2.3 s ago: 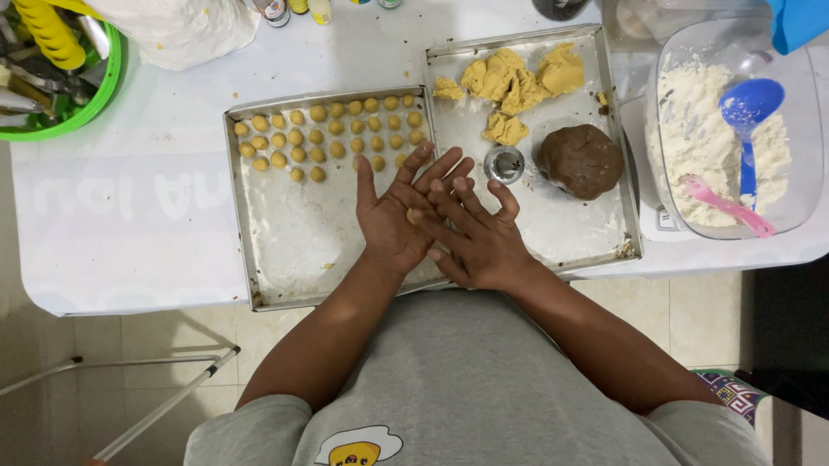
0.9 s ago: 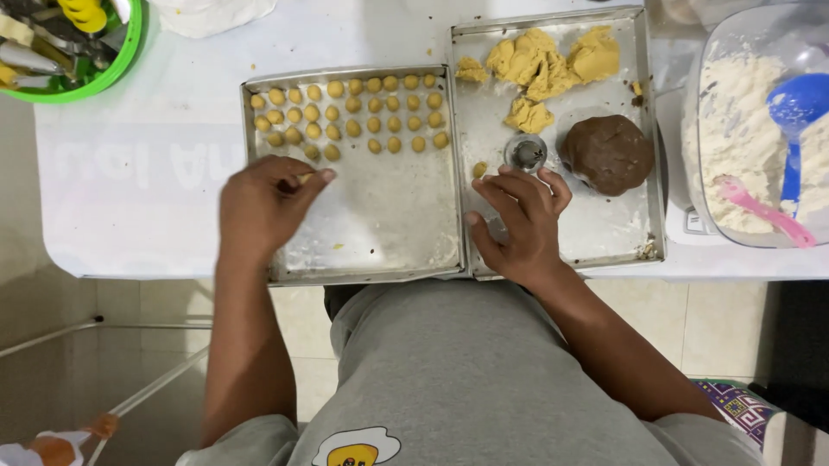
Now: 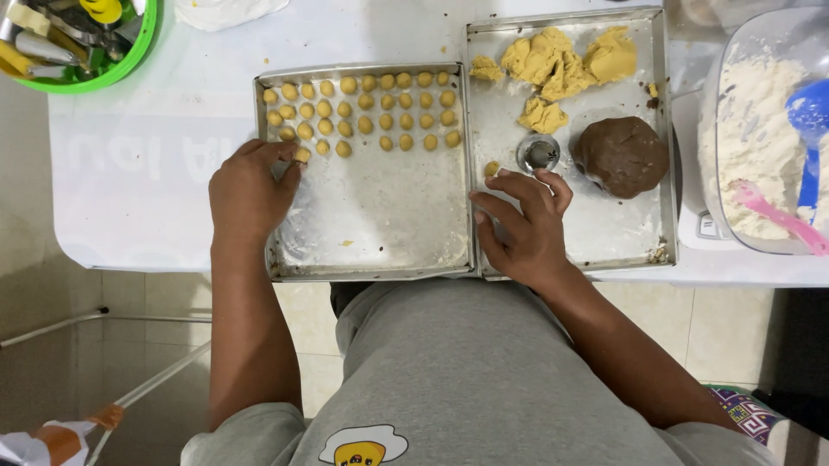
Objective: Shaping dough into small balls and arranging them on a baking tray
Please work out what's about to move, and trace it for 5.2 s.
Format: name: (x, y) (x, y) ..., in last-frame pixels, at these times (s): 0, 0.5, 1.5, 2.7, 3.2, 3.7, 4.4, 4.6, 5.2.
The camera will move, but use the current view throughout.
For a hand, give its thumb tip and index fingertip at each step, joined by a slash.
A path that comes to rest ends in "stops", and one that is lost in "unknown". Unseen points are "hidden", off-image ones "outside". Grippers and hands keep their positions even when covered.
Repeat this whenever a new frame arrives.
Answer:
small yellow dough ball: (302, 155) (306, 155) hidden hidden (447, 222) (372, 194) (292, 165) (296, 159) hidden
left hand: (297, 171)/(293, 158) (300, 167)/(296, 154) (421, 216)/(458, 187) (379, 201)/(454, 144) (414, 182)/(456, 174) (305, 187)/(320, 163) (287, 178)/(286, 158) (289, 171)/(289, 150) (298, 164)/(304, 152)
right hand: (480, 210)/(473, 198) (484, 210)/(475, 203) (423, 235)/(401, 180) (336, 340)/(302, 240) (398, 232)/(390, 135) (479, 219)/(483, 171) (529, 210)/(550, 169) (530, 210)/(545, 171) (537, 215)/(538, 186)

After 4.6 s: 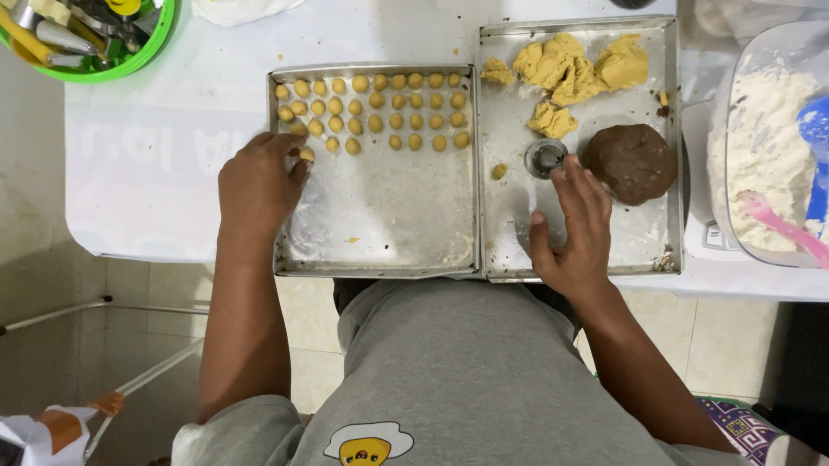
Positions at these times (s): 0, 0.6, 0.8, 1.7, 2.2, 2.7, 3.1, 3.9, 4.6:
small lump of yellow dough: (497, 73) (497, 73) (497, 73) (497, 73) (497, 73) (497, 73) (487, 75) (495, 116) (512, 142)
left hand: (300, 166)/(300, 145) (309, 160)/(316, 148) (311, 160)/(316, 148) (442, 223)/(449, 214) (438, 238)/(445, 228) (440, 231)/(448, 218) (444, 232)/(446, 214) (465, 187)/(471, 172) (499, 149)/(507, 132)
right hand: (539, 212)/(556, 174) (545, 217)/(548, 188) (548, 216)/(548, 190) (532, 226)/(524, 205) (503, 194)/(494, 174) (516, 159)/(505, 130) (487, 80)/(493, 40) (533, 117)/(540, 120) (545, 180)/(554, 167)

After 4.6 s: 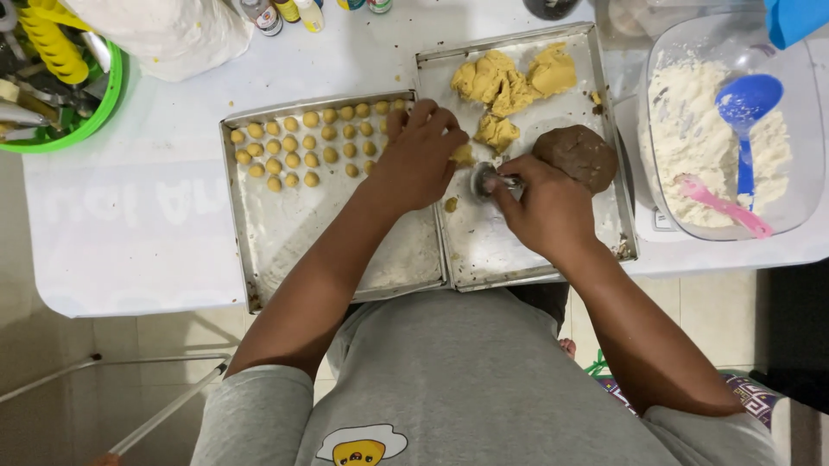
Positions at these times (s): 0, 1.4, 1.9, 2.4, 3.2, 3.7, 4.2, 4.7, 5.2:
metal cone-shaped dough cutter: (490, 181) (478, 160) (478, 167) (485, 169) (486, 158) (506, 161) (531, 167) (508, 151) (484, 152)
small wedge of yellow dough: hidden hidden hidden hidden (473, 179) (484, 182) (495, 185) (487, 186) (487, 186)
left hand: (450, 162)/(455, 146) (490, 72)/(491, 28) (541, 75)/(507, 8) (525, 79)/(499, 21) (470, 98)/(472, 79) (505, 192)/(485, 156) (501, 200)/(503, 172) (457, 172)/(448, 152) (468, 106)/(473, 84)
right hand: (495, 187)/(503, 173) (491, 156)/(500, 169) (487, 161)/(495, 173) (475, 167)/(484, 171) (509, 160)/(503, 167) (537, 160)/(525, 178) (562, 171)/(545, 186) (540, 153)/(527, 163) (513, 150)/(509, 161)

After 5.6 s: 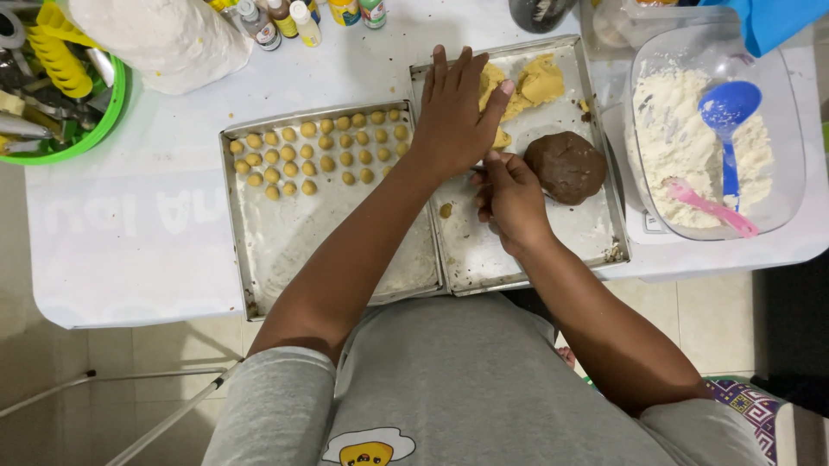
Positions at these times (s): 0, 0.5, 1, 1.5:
metal cone-shaped dough cutter: (478, 168) (473, 165) (469, 162) (512, 181)
left hand: (505, 86)/(484, 56) (481, 97)/(448, 43) (450, 114)/(463, 102) (476, 195)/(482, 155)
right hand: (493, 153)/(487, 167) (477, 156)/(469, 162) (488, 167)/(484, 170) (542, 182)/(527, 177)

